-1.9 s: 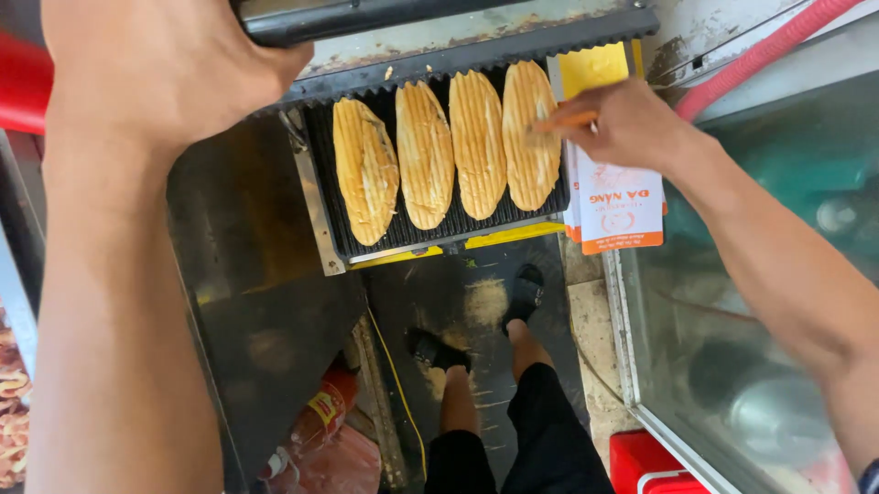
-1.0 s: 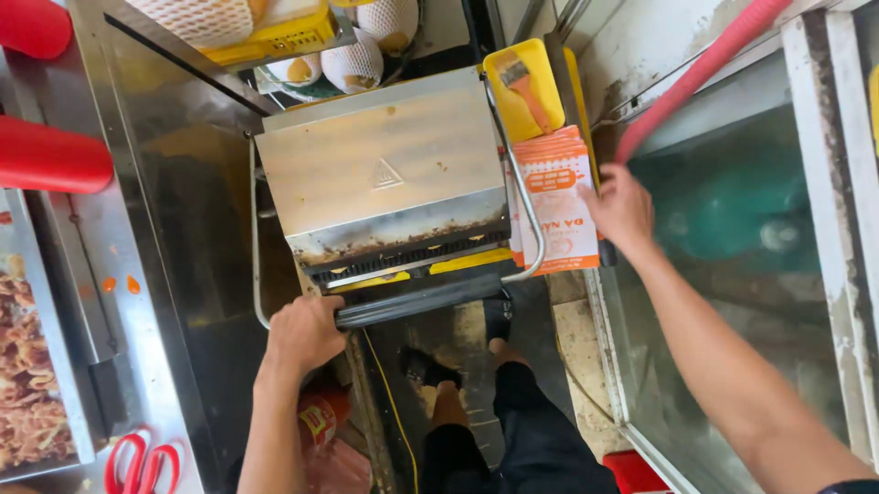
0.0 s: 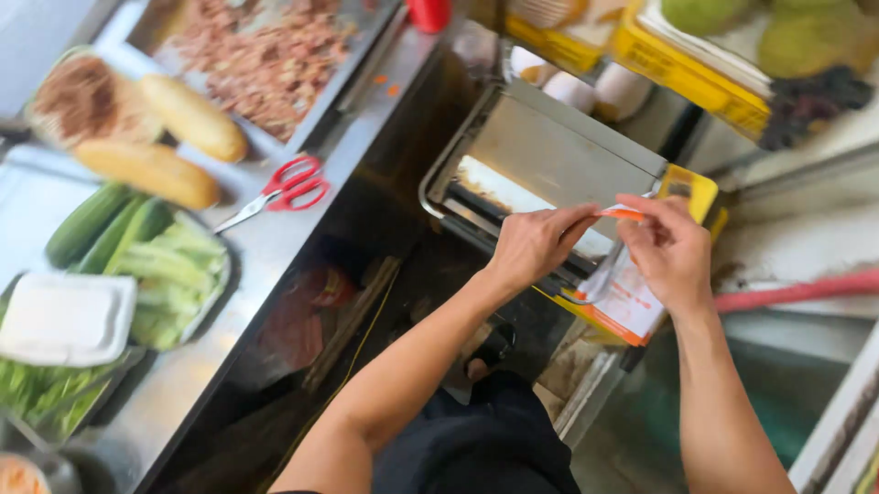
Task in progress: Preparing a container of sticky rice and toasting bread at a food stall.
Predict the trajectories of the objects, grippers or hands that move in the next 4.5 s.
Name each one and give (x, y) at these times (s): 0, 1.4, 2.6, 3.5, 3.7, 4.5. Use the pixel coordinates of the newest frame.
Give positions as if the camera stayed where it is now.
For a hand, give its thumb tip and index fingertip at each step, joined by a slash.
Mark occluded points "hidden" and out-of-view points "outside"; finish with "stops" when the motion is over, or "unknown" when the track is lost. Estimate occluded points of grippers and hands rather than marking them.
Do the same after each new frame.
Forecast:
steel sandwich press lid: (552, 167) (552, 167) (665, 137) (516, 142) (509, 147) (509, 147)
metal tongs: hidden (155, 244) (539, 174) (509, 342) (435, 275) (449, 188)
toasted ridged baguette: hidden hidden (552, 132) (456, 236) (333, 182) (214, 87)
white and orange paper bag: (618, 214) (251, 354) (588, 78) (371, 193) (241, 57) (209, 61)
left hand: (585, 230)/(586, 203) (343, 319)/(332, 307) (567, 94)/(566, 75) (402, 190)/(397, 194) (275, 101)/(263, 121) (249, 101)/(246, 109)
right hand: (620, 225)/(619, 208) (210, 287)/(219, 277) (527, 200)/(530, 197) (531, 388)/(526, 363) (470, 324)/(467, 296) (449, 240)/(459, 226)

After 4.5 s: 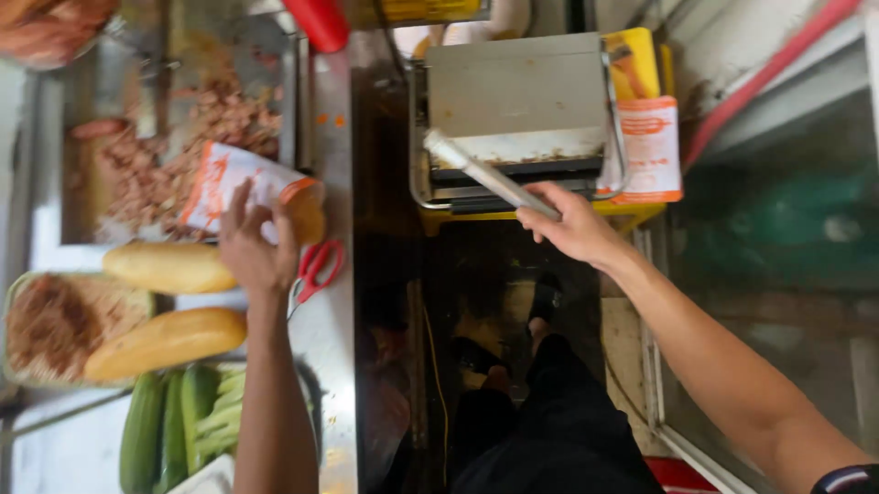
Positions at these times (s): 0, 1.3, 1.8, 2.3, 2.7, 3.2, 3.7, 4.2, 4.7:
steel sandwich press lid: (515, 103) (515, 103) (552, 72) outside outside (525, 61) (527, 136) stops
metal tongs: (492, 176) (671, 102) (599, 164) (568, 148) (565, 80) (655, 276) (573, 274) (334, 246) (640, 152)
toasted ridged baguette: (295, 209) (476, 92) stops
toasted ridged baguette: outside outside outside outside outside (612, 190) (439, 260) (90, 418) (290, 333)
white and orange paper bag: (240, 189) (345, 96) stops
white and orange paper bag: (646, 148) (652, 178) (523, 205) (534, 47) outside (494, 181) (367, 168) (196, 225) (256, 244)
left hand: (281, 204)/(280, 213) (611, 131)/(604, 144) (516, 203)/(516, 192) (512, 67)/(489, 52) (527, 0)/outside (481, 179)/(468, 176) (366, 164)/(368, 186) (286, 224)/(283, 229) (330, 175)/(330, 177)
right hand: (521, 222)/(518, 204) (659, 139)/(667, 116) (603, 211)/(614, 189) (585, 175)/(578, 175) (569, 112)/(565, 110) (682, 301)/(669, 288) (630, 316)/(605, 293) (358, 259)/(356, 253) (625, 202)/(645, 191)

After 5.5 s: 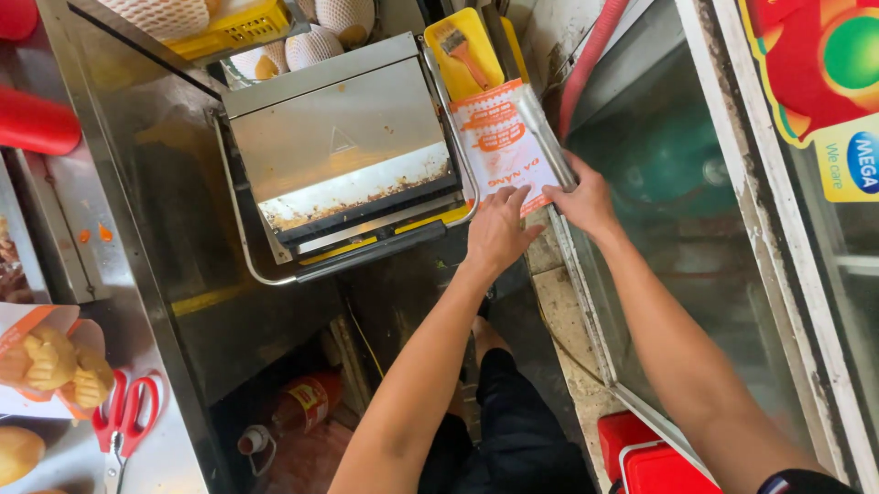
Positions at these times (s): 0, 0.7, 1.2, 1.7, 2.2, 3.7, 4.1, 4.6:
steel sandwich press lid: (343, 144) (343, 144) (380, 68) outside outside (384, 159) stops
metal tongs: (545, 140) (478, 139) (487, 178) (479, 122) (477, 126) (137, 353) (359, 185) (579, 151)
toasted ridged baguette: (424, 6) (424, 6) (424, 6) (424, 6) (435, 57) (124, 350) (131, 319) (139, 287)
white and orange paper bag: (508, 154) (458, 234) (393, 205) (377, 18) (392, 28) (69, 305) (73, 273) (73, 273)
white and orange paper bag: hidden (532, 90) (532, 90) (532, 90) (532, 90) (532, 90) (532, 90) (533, 164)
left hand: (539, 222)/(525, 189) (437, 180)/(450, 181) (388, 209)/(379, 197) (348, 29)/(338, 18) (366, 46)/(351, 34) (91, 354)/(97, 368) (89, 283)/(103, 299) (453, 204)/(449, 208)
right hand: (546, 186)/(559, 154) (484, 178)/(504, 174) (507, 221)/(507, 198) (494, 146)/(488, 148) (492, 156)/(490, 147) (164, 360)/(169, 344) (389, 255)/(391, 230) (568, 190)/(590, 188)

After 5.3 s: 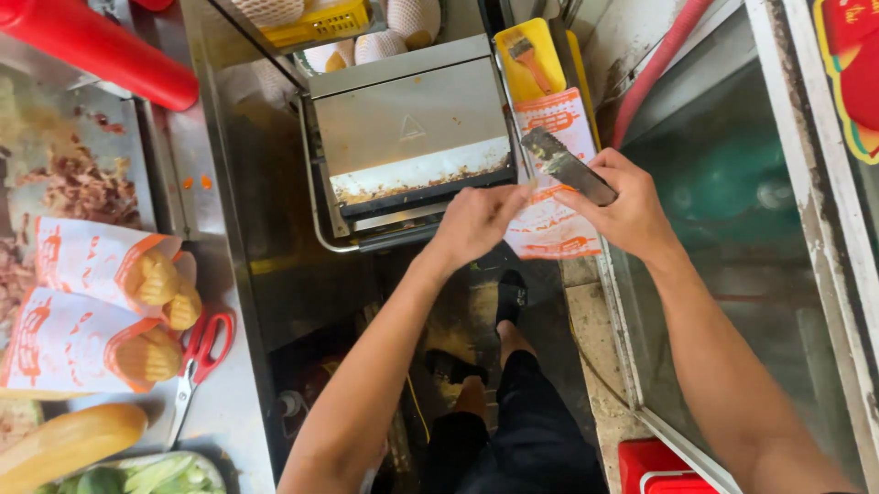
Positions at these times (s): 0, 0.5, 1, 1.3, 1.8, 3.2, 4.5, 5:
steel sandwich press lid: (412, 130) (412, 130) (415, 31) outside outside (471, 130) stops
metal tongs: (569, 166) (495, 152) (558, 149) (521, 115) (546, 117) (157, 396) (63, 150) (63, 150)
toasted ridged baguette: (497, 19) (497, 19) (497, 19) (497, 19) (520, 55) (8, 469) (84, 327) (84, 327)
white and orange paper bag: (552, 222) (478, 242) (405, 161) (388, 32) (403, 72) (13, 345) (0, 304) (0, 304)
left hand: (523, 196)/(522, 200) (446, 220)/(434, 217) (389, 160)/(378, 153) (367, 32)/(359, 21) (389, 76)/(367, 78) (45, 384)/(43, 409) (359, 269)/(353, 234) (381, 257)/(384, 212)
right hand: (560, 198)/(571, 178) (504, 206)/(516, 180) (575, 191)/(567, 192) (537, 145)/(531, 148) (559, 157)/(553, 153) (225, 386)/(226, 362) (395, 275)/(395, 270) (420, 221)/(413, 209)

